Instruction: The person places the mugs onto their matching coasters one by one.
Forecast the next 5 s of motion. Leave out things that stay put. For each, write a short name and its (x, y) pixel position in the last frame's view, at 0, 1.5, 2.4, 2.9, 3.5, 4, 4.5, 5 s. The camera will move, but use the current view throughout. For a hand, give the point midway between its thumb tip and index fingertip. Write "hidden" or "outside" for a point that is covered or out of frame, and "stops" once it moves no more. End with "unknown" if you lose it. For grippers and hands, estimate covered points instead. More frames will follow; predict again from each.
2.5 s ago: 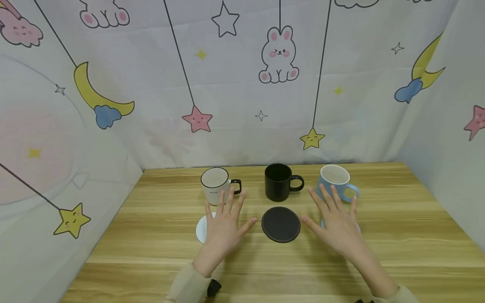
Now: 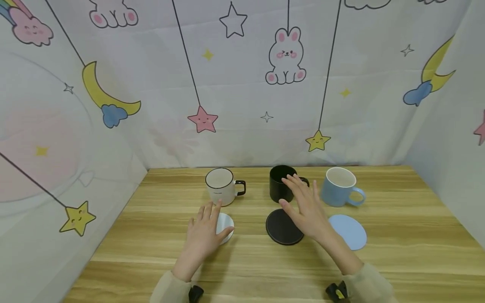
left hand: (223, 212) (215, 224) (211, 228) stops
right hand: (276, 189) (256, 185) (245, 183) (242, 180) (238, 180) (237, 181) (234, 180) (232, 180)

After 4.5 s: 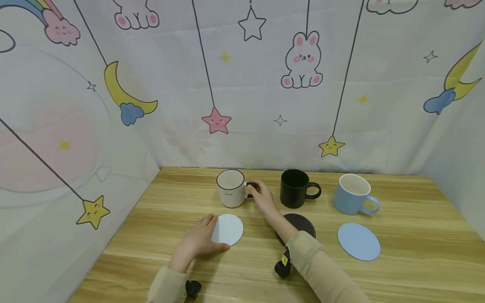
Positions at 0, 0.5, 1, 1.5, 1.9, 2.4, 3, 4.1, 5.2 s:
white mug with black rim and handle: (231, 189) (231, 188) (231, 188) (231, 188) (231, 189) (230, 189) (229, 191) (229, 196) (226, 206)
right hand: (245, 182) (243, 181) (242, 183) (243, 184) (243, 186) (242, 185) (241, 186) (242, 190) (241, 200)

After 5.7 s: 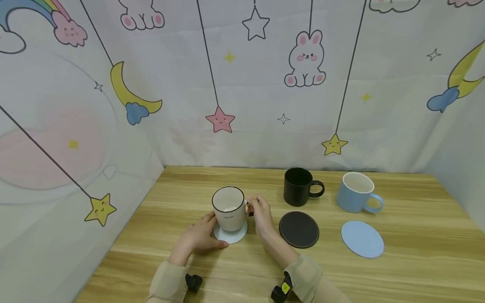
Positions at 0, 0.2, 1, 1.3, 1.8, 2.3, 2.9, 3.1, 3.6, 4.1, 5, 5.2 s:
left hand: (221, 226) (219, 226) (217, 228) (217, 228) (217, 229) (218, 228) (217, 227) (216, 228) (216, 230) (217, 236) (229, 243) (234, 242)
right hand: (247, 202) (247, 203) (245, 206) (246, 206) (245, 208) (242, 208) (242, 206) (245, 206) (255, 205) (264, 203) (287, 196) (290, 194)

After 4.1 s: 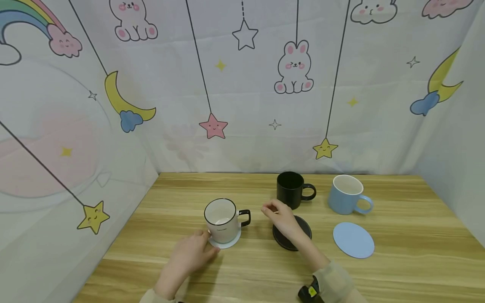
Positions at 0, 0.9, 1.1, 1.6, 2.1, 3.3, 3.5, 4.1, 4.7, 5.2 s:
left hand: (211, 241) (223, 247) (227, 246) (237, 244) (249, 237) (270, 228) (272, 229) (280, 227) stops
right hand: (257, 207) (279, 199) (283, 197) (295, 191) (305, 188) (303, 180) (302, 180) (300, 181) stops

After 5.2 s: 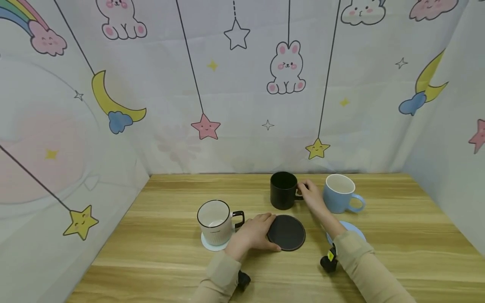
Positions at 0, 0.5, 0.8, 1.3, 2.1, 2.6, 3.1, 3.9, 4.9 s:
black mug: (283, 190) (283, 191) (284, 191) (280, 190) (279, 192) (279, 191) (281, 194) (285, 198) (290, 205)
right hand: (294, 184) (294, 184) (293, 184) (290, 185) (290, 189) (290, 190) (292, 192) (297, 195) (303, 203)

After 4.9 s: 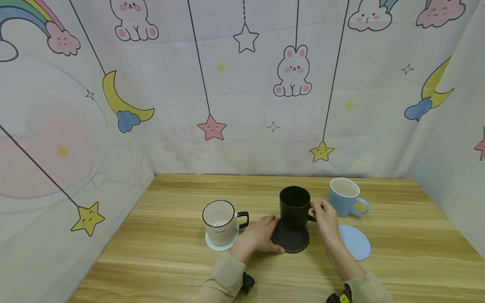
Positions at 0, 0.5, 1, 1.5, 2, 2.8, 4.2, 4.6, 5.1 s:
black mug: (295, 207) (296, 211) (297, 215) (294, 218) (292, 221) stops
right hand: (307, 205) (309, 209) (311, 213) (310, 215) (308, 217) (308, 218) (305, 213) (315, 210) (329, 212)

